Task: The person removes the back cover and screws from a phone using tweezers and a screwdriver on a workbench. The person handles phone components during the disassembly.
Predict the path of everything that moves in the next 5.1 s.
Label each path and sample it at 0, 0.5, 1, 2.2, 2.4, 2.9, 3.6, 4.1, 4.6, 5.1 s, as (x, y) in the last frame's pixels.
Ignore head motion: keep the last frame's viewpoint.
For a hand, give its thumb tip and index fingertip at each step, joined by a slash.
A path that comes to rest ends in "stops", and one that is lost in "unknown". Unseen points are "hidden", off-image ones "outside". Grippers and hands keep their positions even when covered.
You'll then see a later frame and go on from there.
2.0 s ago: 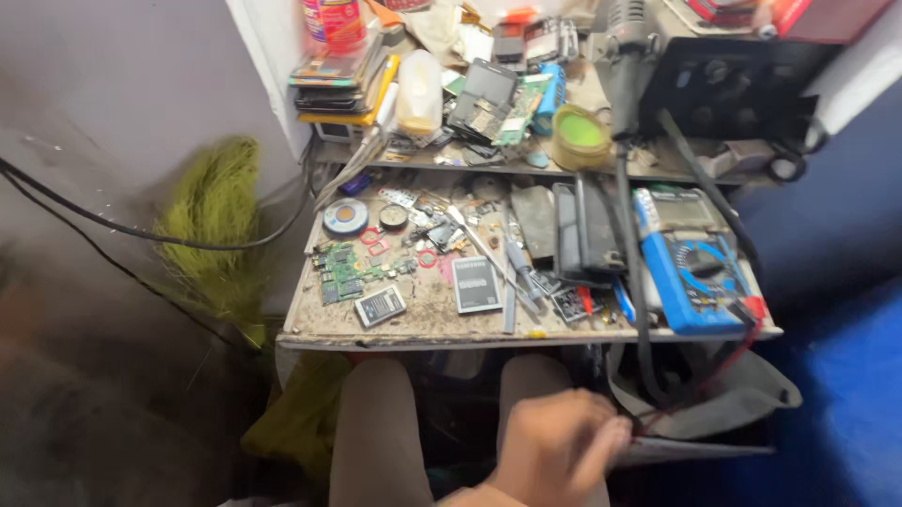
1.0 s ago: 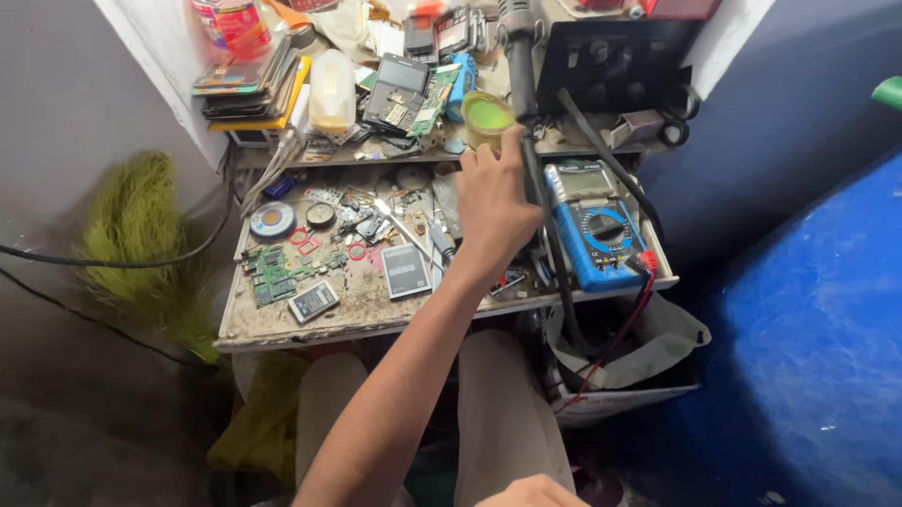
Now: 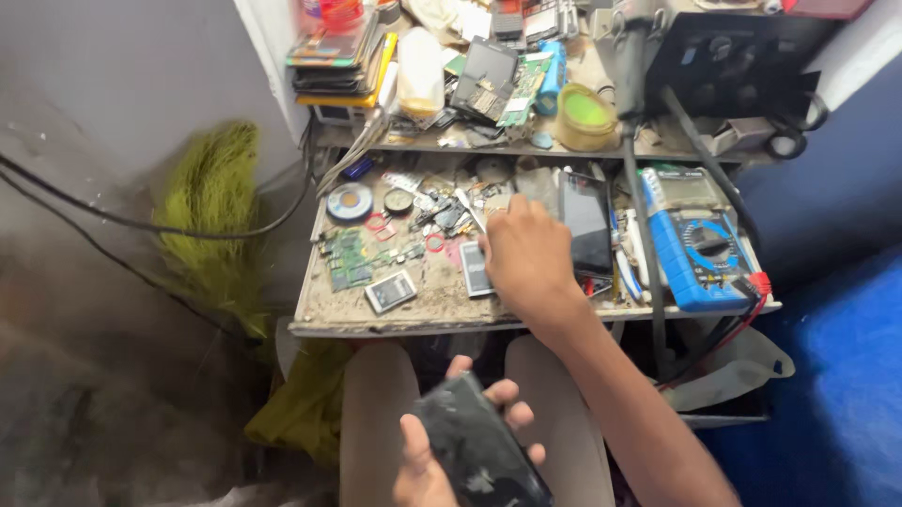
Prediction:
black smartphone: (479, 448) (473, 447) (495, 478) (516, 498) (528, 488) (543, 486) (551, 448) (521, 478) (487, 487) (469, 465)
black phone back cover: (479, 448) (473, 447) (494, 481) (521, 498) (534, 486) (549, 484) (555, 452) (523, 481) (488, 486) (470, 464)
long metal tweezers: (476, 220) (526, 186) (682, 382) (682, 407) (685, 407) (706, 406) (714, 403) (644, 372) (663, 386) (538, 389)
left hand: (400, 412)/(460, 354) (386, 423)/(490, 365) (407, 491)/(542, 445) (485, 492)/(565, 471) (493, 480)/(575, 464) (511, 466)/(589, 480) (479, 438)/(595, 438) (457, 446)/(555, 454) (440, 429)/(510, 449) (425, 411)/(479, 421)
right hand: (486, 239)/(500, 235) (524, 163)/(532, 160) (668, 400)/(666, 365) (641, 450)/(647, 408) (647, 443)/(651, 405) (657, 429)/(663, 397) (643, 417)/(660, 403) (599, 397)/(601, 380) (614, 392)/(614, 389) (511, 402)/(519, 390)

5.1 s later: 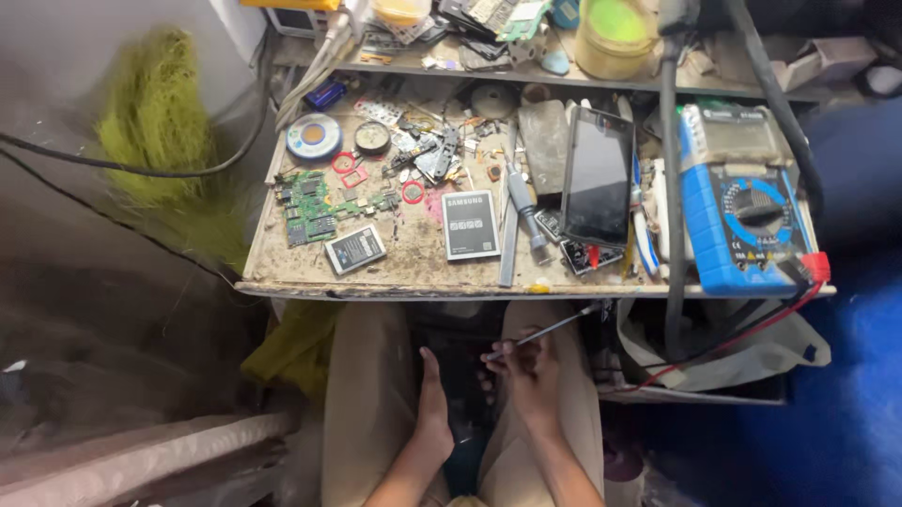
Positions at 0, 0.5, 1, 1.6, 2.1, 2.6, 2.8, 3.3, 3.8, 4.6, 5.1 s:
black smartphone: (465, 401) (475, 396) (494, 435) (508, 417) (489, 305) (492, 284) (495, 290) (491, 266) (503, 268) (497, 265) (491, 279)
black phone back cover: (465, 401) (475, 396) (494, 439) (508, 423) (489, 308) (492, 287) (495, 291) (491, 267) (499, 269) (496, 267) (491, 282)
long metal tweezers: (544, 331) (562, 344) (650, 376) (665, 363) (621, 201) (611, 176) (607, 167) (672, 230) (612, 213) (617, 202) (592, 208)
left hand: (421, 347)/(478, 360) (429, 348)/(495, 364) (414, 420)/(531, 431) (419, 398)/(550, 418) (426, 253)/(529, 280) (478, 223)/(487, 251) (480, 219)/(485, 255) (464, 204)/(482, 227) (444, 183)/(496, 201) (455, 196)/(485, 218) (456, 210)/(479, 233)
right hand: (512, 344)/(523, 332) (520, 361)/(531, 348) (589, 397)/(601, 376) (616, 383)/(619, 361) (576, 231)/(579, 214) (558, 207)/(572, 190) (556, 204)/(561, 193) (539, 210)/(561, 200) (573, 208)/(577, 213) (576, 198)/(583, 217) (554, 209)/(557, 224)

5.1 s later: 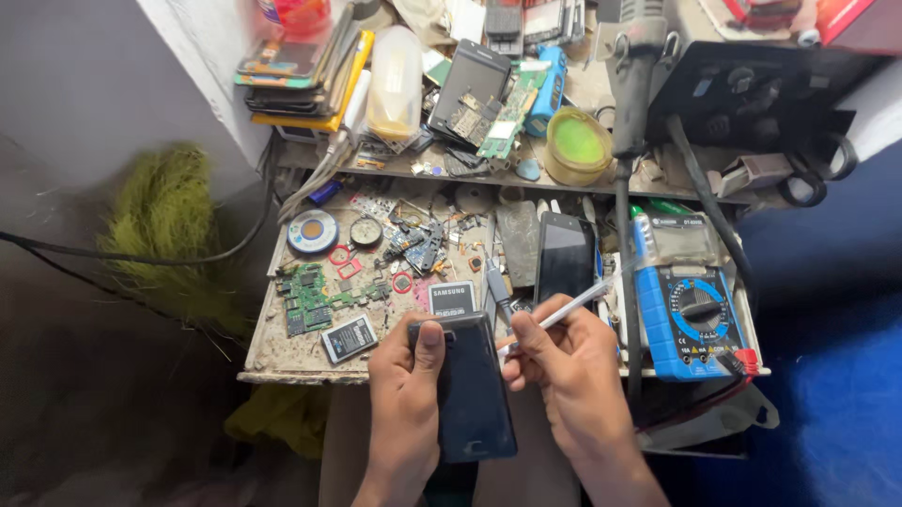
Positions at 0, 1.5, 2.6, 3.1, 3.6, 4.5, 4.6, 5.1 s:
black smartphone: (467, 387) (451, 399) (447, 379) (433, 382) (447, 400) (425, 366) stops
black phone back cover: (467, 390) (447, 403) (437, 384) (431, 388) (446, 403) (422, 376) stops
long metal tweezers: (557, 317) (627, 387) (605, 481) (616, 398) (628, 452) (619, 405) (610, 400) (635, 434)
left hand: (435, 324)/(456, 338) (455, 384)/(410, 340) (459, 368)/(410, 342) (417, 363)/(377, 335) (419, 366)/(368, 339) (388, 342)/(350, 328) (386, 341)/(352, 329) (377, 353)/(351, 333)
right hand: (523, 318)/(527, 328) (543, 381)/(553, 383) (496, 399)/(521, 405) (542, 391)/(550, 398) (503, 417)/(521, 421) (544, 396)/(552, 397) (540, 394)/(548, 396) (520, 394)/(539, 388)

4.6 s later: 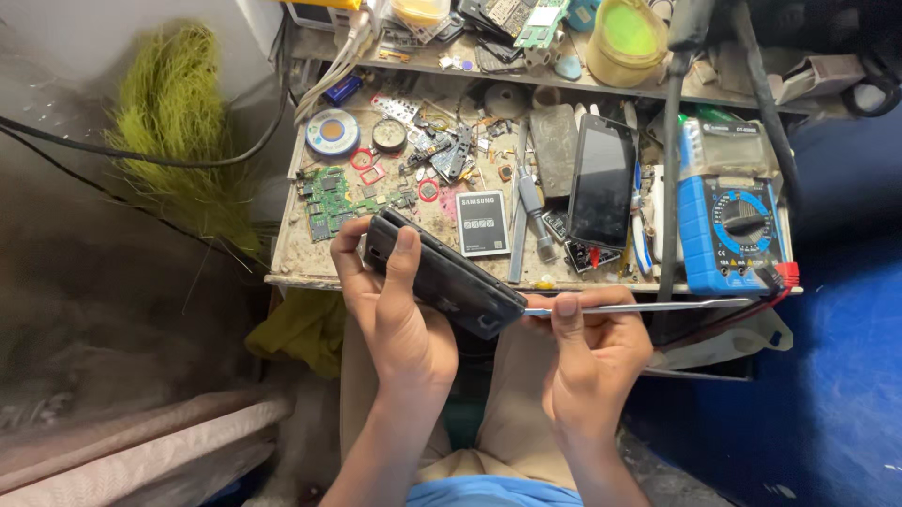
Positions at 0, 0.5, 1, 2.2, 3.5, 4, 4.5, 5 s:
black smartphone: (445, 269) (448, 263) (438, 263) (627, 314) (539, 314) (441, 347) (387, 354) (402, 361)
black phone back cover: (441, 280) (442, 276) (422, 293) (388, 193) (426, 211) stops
long metal tweezers: (638, 307) (667, 336) (581, 323) (771, 399) (694, 396) (690, 384) (478, 168) (418, 142)
left hand: (405, 237)/(367, 226) (396, 248)/(366, 230) (415, 248)/(360, 242) (388, 157)/(369, 115) (435, 281)/(452, 241) (327, 322)/(461, 260) (275, 330)/(414, 271) (305, 337)/(426, 288)
right hand: (565, 300)/(571, 304) (545, 298)/(565, 293) (513, 302)/(502, 287) (697, 346)/(714, 331) (610, 349)/(629, 329) (604, 352)/(620, 319) (506, 196)/(511, 181) (542, 106)/(538, 90)

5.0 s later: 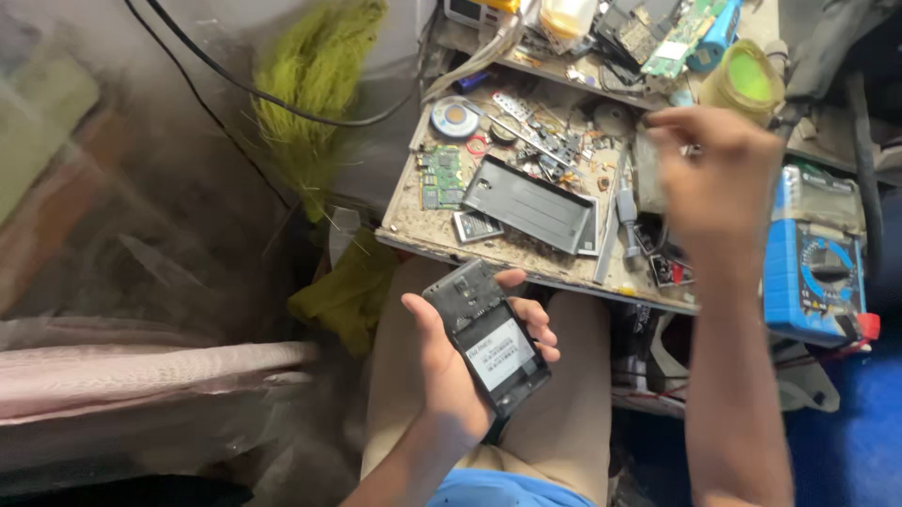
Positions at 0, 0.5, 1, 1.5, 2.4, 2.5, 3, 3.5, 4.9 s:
black smartphone: (486, 338) (504, 345) (507, 349) (519, 399) (543, 416) (543, 415) (549, 419) (544, 421) (556, 445)
gray precision screwdriver: (629, 218) (622, 195) (660, 174) (605, 398) (659, 427) (658, 427) (663, 432) (652, 422) (675, 449)
left hand: (403, 297)/(519, 276) (426, 299)/(535, 287) (429, 306)/(545, 296) (458, 345)/(568, 358) (465, 353)/(603, 383) (463, 354)/(603, 381) (494, 394)/(601, 346) (511, 406)/(585, 336) (514, 425)/(608, 365)
right hand: (654, 138)/(654, 124) (617, 206)/(636, 211) (658, 183)/(662, 172) (608, 403)/(614, 382) (660, 428)/(678, 408) (657, 429)/(674, 407) (662, 426)/(676, 410) (636, 417)/(657, 400) (647, 456)/(688, 414)

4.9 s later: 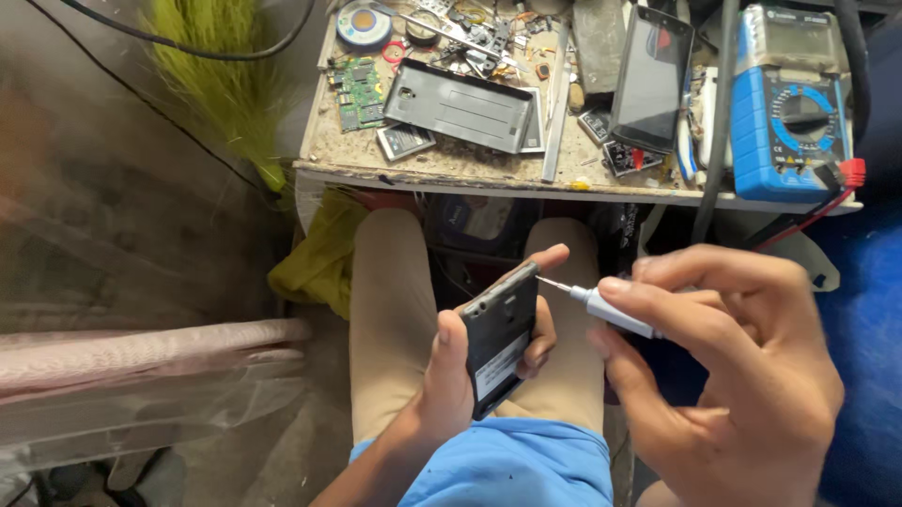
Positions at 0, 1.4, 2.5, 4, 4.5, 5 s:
black smartphone: (499, 338) (497, 299) (487, 203) stops
gray precision screwdriver: (613, 308) (604, 243) (574, 120) (561, 127) (563, 118) (578, 126)
left hand: (430, 315)/(559, 253) (430, 236)/(545, 214) (412, 151)/(510, 121) (408, 137)/(513, 124) (414, 128)/(517, 120) (419, 126)/(520, 121)
right hand: (591, 327)/(627, 270) (562, 226)/(586, 215) (534, 123)/(551, 77) (522, 125)/(549, 97) (525, 128)/(540, 81) (540, 129)/(547, 98)

